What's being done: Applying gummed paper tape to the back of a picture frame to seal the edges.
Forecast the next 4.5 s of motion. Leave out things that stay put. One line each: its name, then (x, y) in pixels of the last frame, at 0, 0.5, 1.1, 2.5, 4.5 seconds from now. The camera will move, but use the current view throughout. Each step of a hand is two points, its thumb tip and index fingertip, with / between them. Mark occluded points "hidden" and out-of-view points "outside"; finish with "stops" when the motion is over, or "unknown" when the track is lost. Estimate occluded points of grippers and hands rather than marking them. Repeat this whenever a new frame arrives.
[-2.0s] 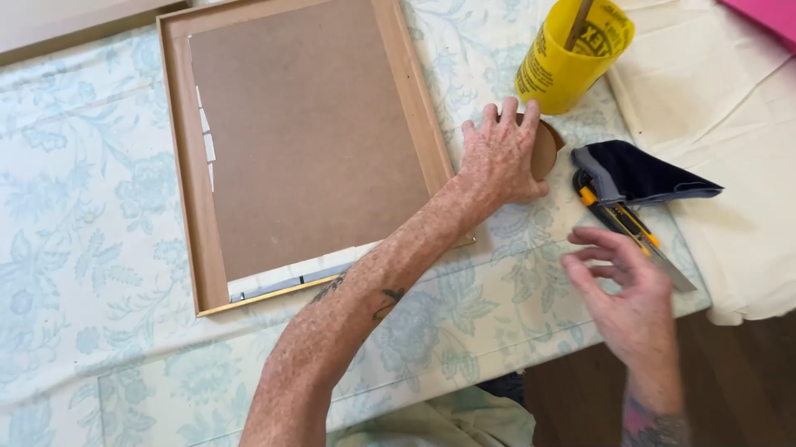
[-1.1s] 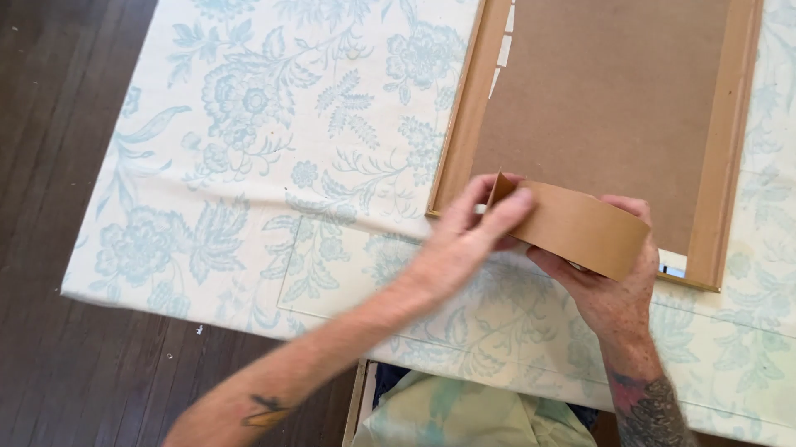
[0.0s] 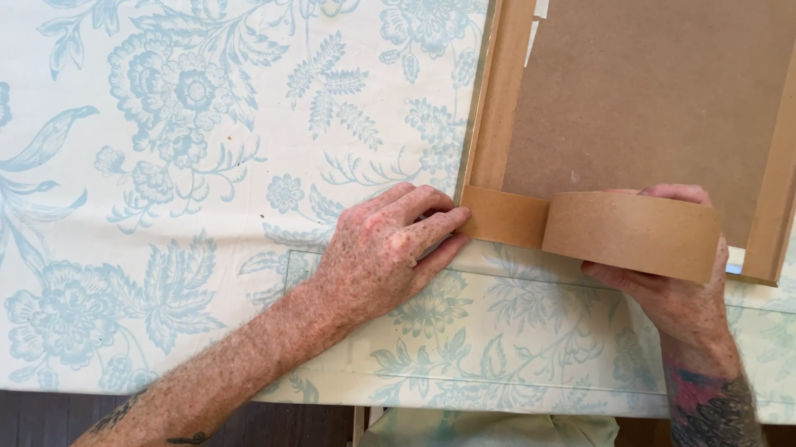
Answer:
roll of brown paper tape: (632, 236) (635, 236) (635, 236) outside outside
strip of brown paper tape: hidden hidden hidden (637, 246) (591, 239)
left hand: (466, 228)/(463, 215) (463, 239)/(466, 214) (469, 222)/(470, 210) (455, 241)/(458, 231) (412, 246)/(423, 221)
right hand: (588, 271)/(652, 197) (585, 272)/(653, 196) (588, 272)/(651, 197) outside outside

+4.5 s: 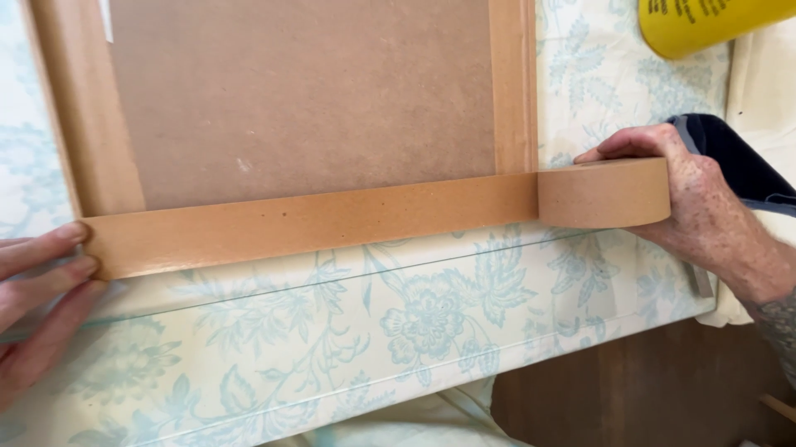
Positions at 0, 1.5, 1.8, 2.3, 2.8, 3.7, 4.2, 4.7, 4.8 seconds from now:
roll of brown paper tape: (604, 194) (706, 178) (645, 168) (743, 183) stops
strip of brown paper tape: (317, 222) (461, 289) outside (675, 406) (676, 406) (654, 383) (675, 407) (648, 387) (645, 396)
left hand: (93, 293)/(84, 263) (580, 250)/(570, 257) (616, 421)/(606, 393) (687, 377)/(688, 366) (760, 311)/(767, 280) (739, 249)/(731, 247) (758, 266)/(768, 256) (777, 260)/outside (792, 278)/outside
right hand: (595, 224)/(608, 145) (706, 193)/outside (670, 173)/(710, 117) (751, 374)/(795, 320) (741, 293)/(750, 262) (784, 257)/(761, 237) (761, 260)/(778, 254) (763, 266)/(760, 254) (760, 270)/(761, 258)

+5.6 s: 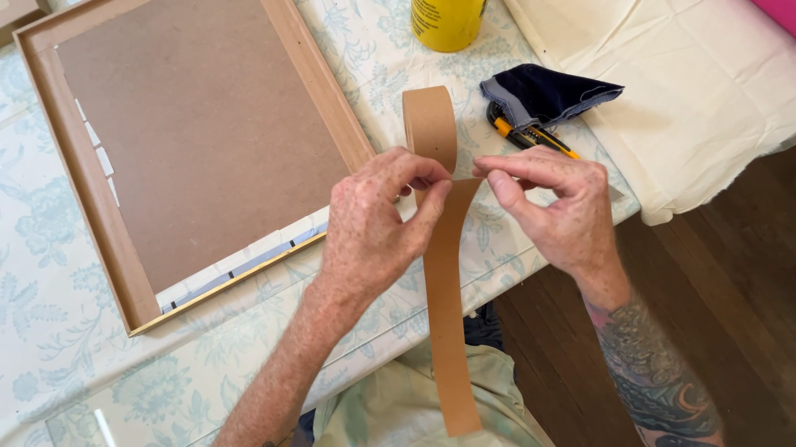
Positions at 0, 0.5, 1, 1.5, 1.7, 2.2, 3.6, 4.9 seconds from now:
strip of brown paper tape: (445, 307) (461, 299) (454, 295) (451, 291) (453, 286) (458, 288) (449, 294) (427, 209)
black and orange utility knife: (537, 140) (537, 140) (623, 188) (687, 149) (691, 139) (608, 139) (610, 124) hidden
left hand: (444, 182)/(445, 187) (442, 196)/(447, 201) (438, 196)/(435, 176) (431, 185)/(430, 160) (430, 180)/(435, 165) (457, 189)/(450, 164) (465, 197)/(457, 180) (398, 74)/(381, 49)
right hand: (489, 177)/(476, 162) (546, 165)/(555, 145) (634, 229)/(637, 163) (627, 169)/(654, 134) (629, 165)/(629, 147) (550, 152)/(557, 147) (555, 129)/(560, 118) (425, 129)/(427, 52)

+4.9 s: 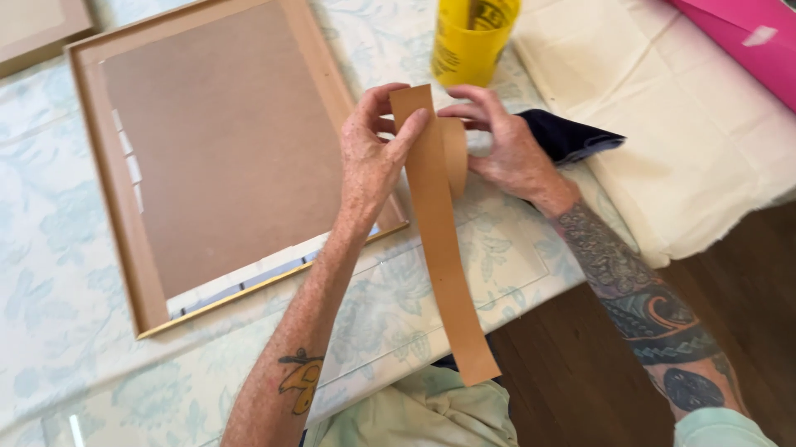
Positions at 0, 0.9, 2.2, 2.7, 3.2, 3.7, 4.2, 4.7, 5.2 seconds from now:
roll of brown paper tape: (448, 158) (392, 130) (409, 117) (409, 117) (409, 117) (409, 117) (412, 87) (385, 77) (385, 77)
strip of brown paper tape: (439, 238) (327, 347) (357, 324) (306, 326) (326, 346) stops
yellow plastic cup: (473, 37) (473, 37) (473, 37) (473, 37) (473, 37) (473, 37) (473, 37) (472, 34) (484, 115)
foam brush with wooden handle: (475, 14) (475, 14) hidden hidden hidden hidden (471, 2) (477, 5) (474, 99)
left hand: (422, 114)/(408, 91) (178, 318)/(149, 308) (125, 353)/(113, 340) (122, 417)/(123, 386) (111, 436)/(98, 399) (411, 210)/(356, 111) (428, 126)/(406, 47) (492, 70)/outside (483, 148)/(462, 62)
right hand: (442, 164)/(449, 97) (358, 127)/(387, 119) (412, 375)/(406, 351) (414, 291)/(402, 277) (411, 297)/(397, 283) (530, 56)/(528, 33) (462, 1)/(490, 11) (473, 14)/(491, 9) (477, 105)/(484, 90)

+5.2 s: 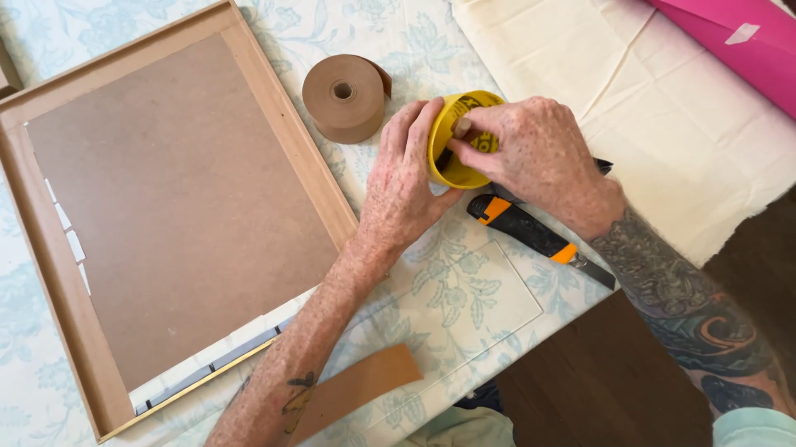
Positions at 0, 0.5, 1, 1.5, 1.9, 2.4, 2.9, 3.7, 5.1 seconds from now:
strip of brown paper tape: (326, 401) (326, 401) (326, 401) (326, 401) (322, 386) (319, 395) (310, 398) (305, 407) (300, 417)
yellow plastic cup: (465, 142) (472, 138) (472, 108) stops
foam brush with wooden handle: (453, 142) (470, 116) (501, 70) (363, 296) outside outside outside (439, 364) (487, 336)
left hand: (467, 182)/(435, 98) (470, 177)/(438, 100) (483, 161)/(411, 81) (306, 330)/(252, 280) outside outside outside outside outside
right hand: (456, 142)/(463, 124) (463, 112)/(476, 94) (521, 42)/(513, 40) (609, 207)/(602, 211) outside outside outside (436, 361)/(437, 352) (481, 326)/(483, 320)

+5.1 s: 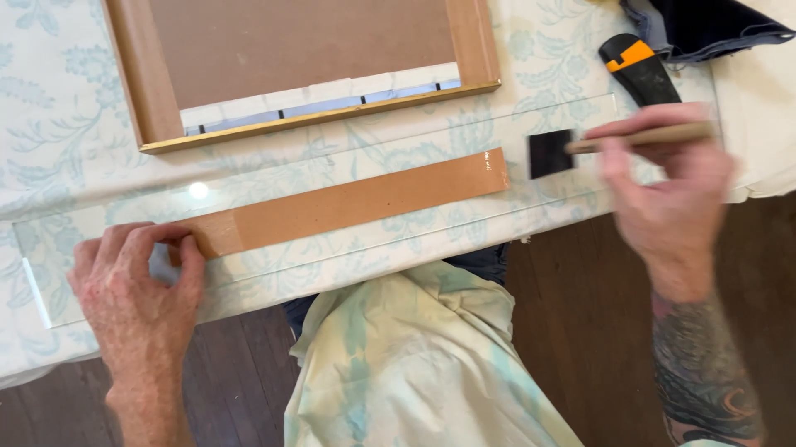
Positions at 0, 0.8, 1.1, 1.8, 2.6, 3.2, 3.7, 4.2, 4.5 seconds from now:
strip of brown paper tape: (342, 204) (336, 205) (264, 234) (225, 257) (229, 248) (240, 242) (309, 201) (324, 192) (325, 184)
foam brush with wooden handle: (609, 144) (657, 121) (274, 196) (22, 276) (92, 230) outside hidden hidden hidden
left hand: (181, 244)/(181, 239) (187, 236)/(185, 235) (423, 263)/(365, 216) (416, 246)/(349, 226) (406, 248)/(341, 224) (388, 249)/(346, 225) (352, 224)/(336, 194) (367, 208)/(336, 180) (368, 202)/(336, 175)
right hand: (603, 135)/(621, 119) (667, 102)/(693, 97) (287, 203)/(270, 172) (31, 294)/(14, 274) (91, 251)/(95, 224) outside unknown

